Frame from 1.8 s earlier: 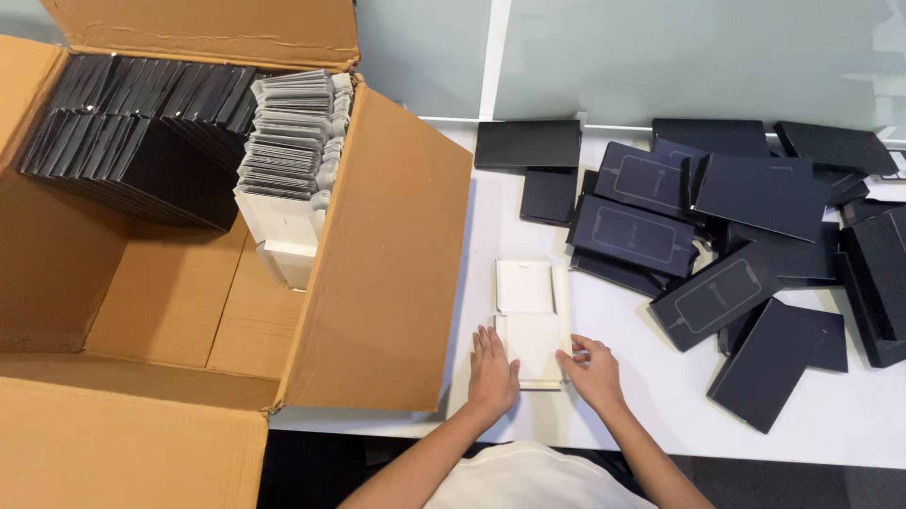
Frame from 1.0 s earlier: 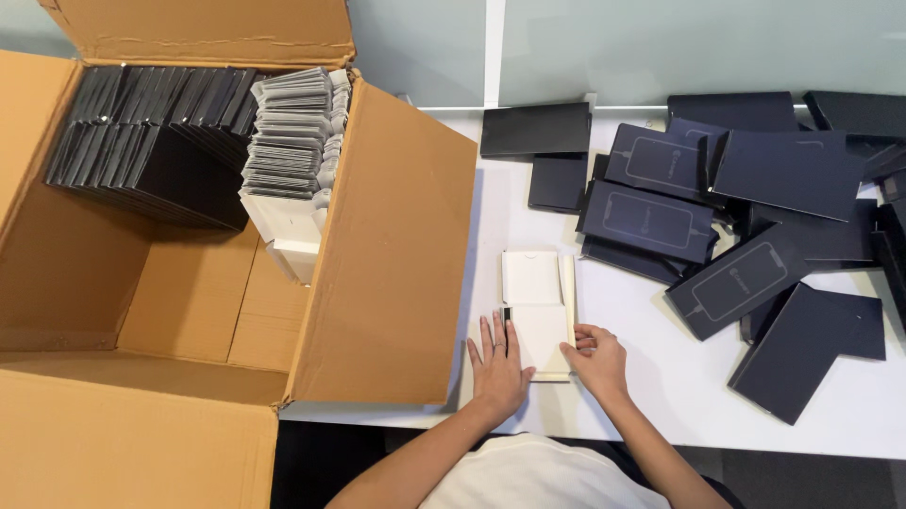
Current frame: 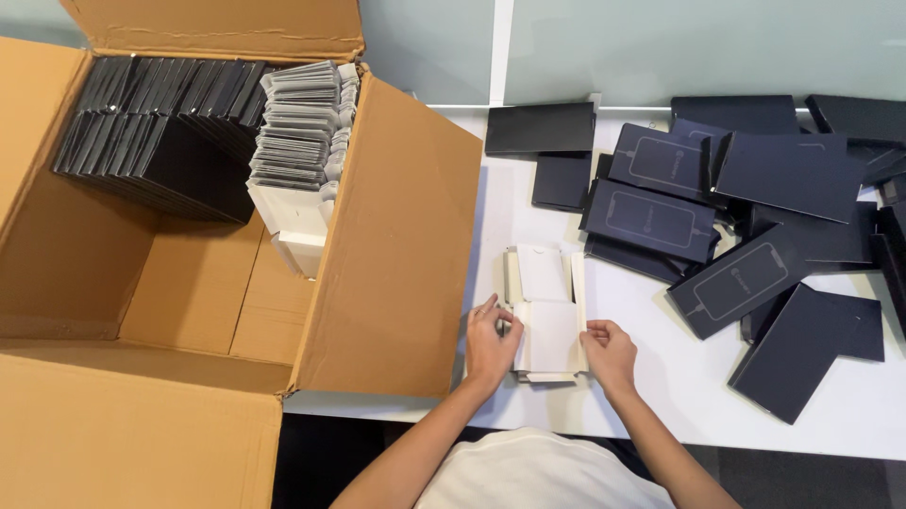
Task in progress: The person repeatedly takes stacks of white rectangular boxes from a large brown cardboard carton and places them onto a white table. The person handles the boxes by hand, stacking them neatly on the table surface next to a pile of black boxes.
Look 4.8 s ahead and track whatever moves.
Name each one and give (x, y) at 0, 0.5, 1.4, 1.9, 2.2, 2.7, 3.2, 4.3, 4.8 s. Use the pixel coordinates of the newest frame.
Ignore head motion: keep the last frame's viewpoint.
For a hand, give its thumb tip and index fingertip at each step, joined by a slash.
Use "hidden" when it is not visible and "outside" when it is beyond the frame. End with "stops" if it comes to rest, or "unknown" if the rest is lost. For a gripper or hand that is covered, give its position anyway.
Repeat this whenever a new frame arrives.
white cardboard insert: (548, 310) (536, 268) (251, 212) (273, 229) (271, 228) (289, 240) stops
white cardboard insert: hidden (528, 298) (528, 298) (528, 298) (528, 298) (528, 298) (528, 298) (528, 298) (529, 324)
left hand: (516, 324)/(512, 326) (490, 295)/(486, 289) (232, 235)/(230, 223) (269, 240)/(266, 235) (264, 241)/(259, 243) (286, 256)/(277, 260) (283, 269)/(273, 274) (517, 343)/(495, 312) (501, 337)/(491, 325)
right hand: (585, 335)/(589, 327) (573, 296)/(578, 290) (260, 231)/(280, 211) (274, 236)/(292, 204) (280, 218)/(285, 178) (303, 213)/(296, 195) (310, 217)/(322, 199) (555, 342)/(575, 321) (559, 343)/(567, 337)

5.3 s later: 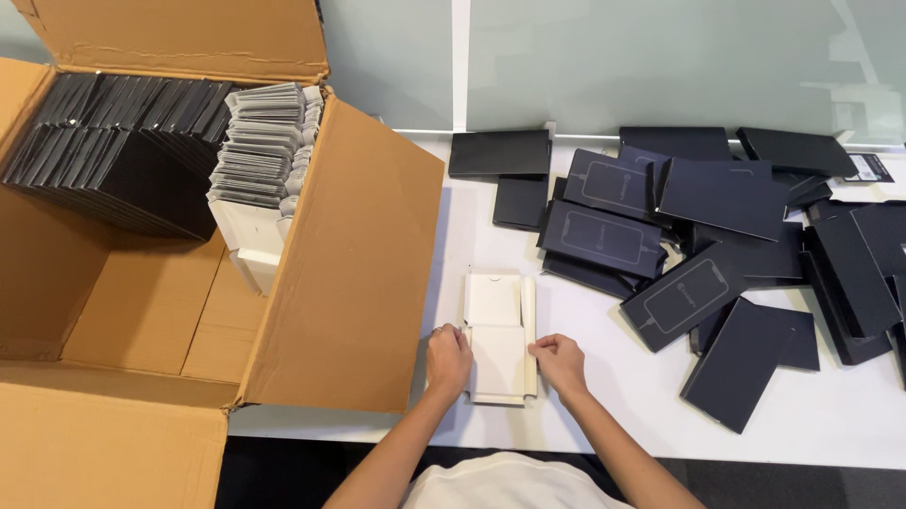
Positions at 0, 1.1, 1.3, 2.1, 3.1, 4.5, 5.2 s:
white cardboard insert: (500, 336) (256, 228) (173, 223) (238, 251) (248, 251) (244, 244) (244, 244)
left hand: (462, 335)/(458, 338) (202, 276)/(207, 265) (120, 256)/(130, 250) (228, 260)/(228, 257) (273, 281)/(251, 265) (462, 355)/(450, 327) (463, 373)/(456, 327)
right hand: (532, 347)/(536, 348) (321, 232)/(326, 225) (230, 238)/(243, 205) (246, 247)/(252, 230) (252, 247)/(251, 228) (510, 361)/(544, 339) (519, 348)/(536, 331)

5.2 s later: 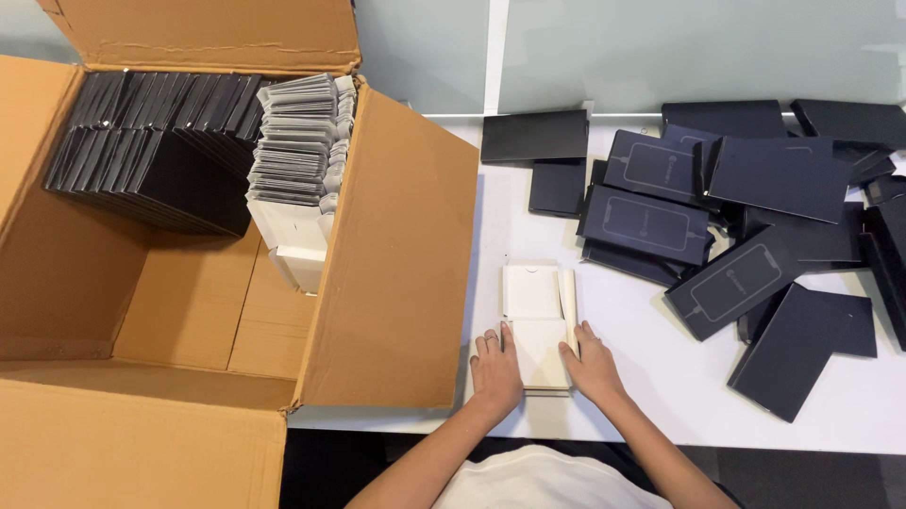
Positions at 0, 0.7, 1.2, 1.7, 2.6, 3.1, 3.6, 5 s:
white cardboard insert: (538, 327) (540, 332) (561, 312) (426, 210) (289, 256) (293, 259) (292, 257) (289, 253)
left hand: (509, 371)/(500, 325) (506, 346)/(503, 331) (519, 327)/(514, 320) (354, 250)/(347, 228) (277, 259)/(272, 256) (278, 264)/(270, 265) (305, 283)/(278, 254) (504, 344)/(487, 314)
right hand: (563, 345)/(579, 326) (575, 340)/(581, 338) (605, 319)/(609, 307) (483, 246)/(491, 219) (289, 251)/(299, 221) (309, 231)/(301, 211) (314, 224)/(311, 222) (564, 352)/(575, 331)

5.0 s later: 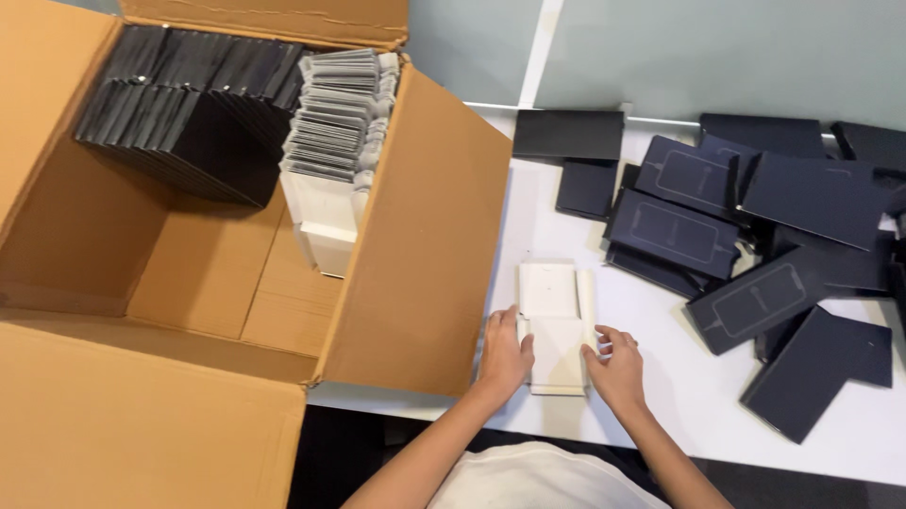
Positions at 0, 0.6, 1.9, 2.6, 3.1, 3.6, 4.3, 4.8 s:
white cardboard insert: (555, 327) (557, 324) (547, 262) (288, 212) (323, 224) (320, 228) (323, 225) (328, 227)
left hand: (529, 335)/(514, 303) (524, 355)/(526, 322) (479, 289)/(474, 280) (248, 224)/(242, 217) (297, 223)/(293, 227) (297, 229)/(283, 207) (325, 223)/(303, 215) (339, 268)/(306, 221)
right hand: (585, 349)/(597, 329) (583, 351)/(597, 331) (590, 288)/(588, 263) (301, 234)/(314, 194) (331, 210)/(334, 173) (346, 213)/(333, 179) (331, 222)/(329, 180) (332, 221)/(331, 177)

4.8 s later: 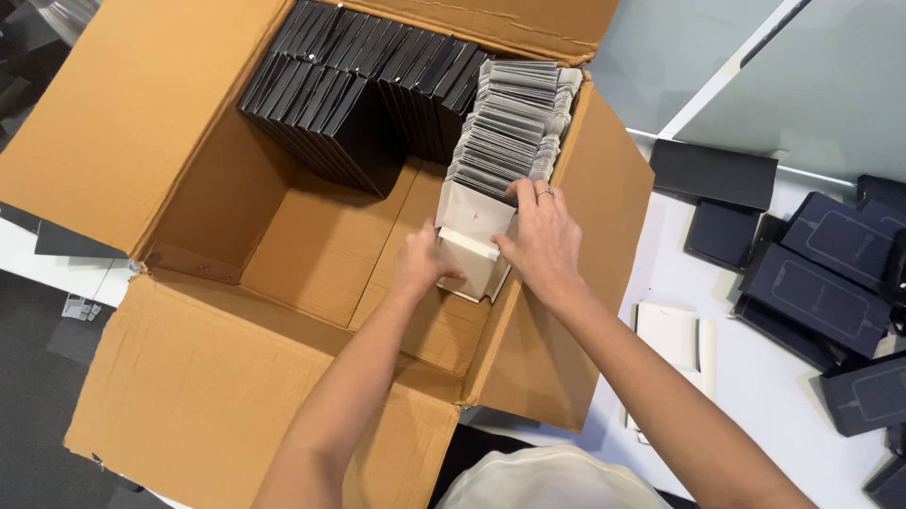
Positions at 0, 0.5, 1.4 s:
left hand: (464, 280)/(434, 225) (470, 257)/(437, 207) (447, 283)/(414, 215)
right hand: (496, 239)/(512, 196) (497, 239)/(516, 188) (501, 244)/(539, 179)

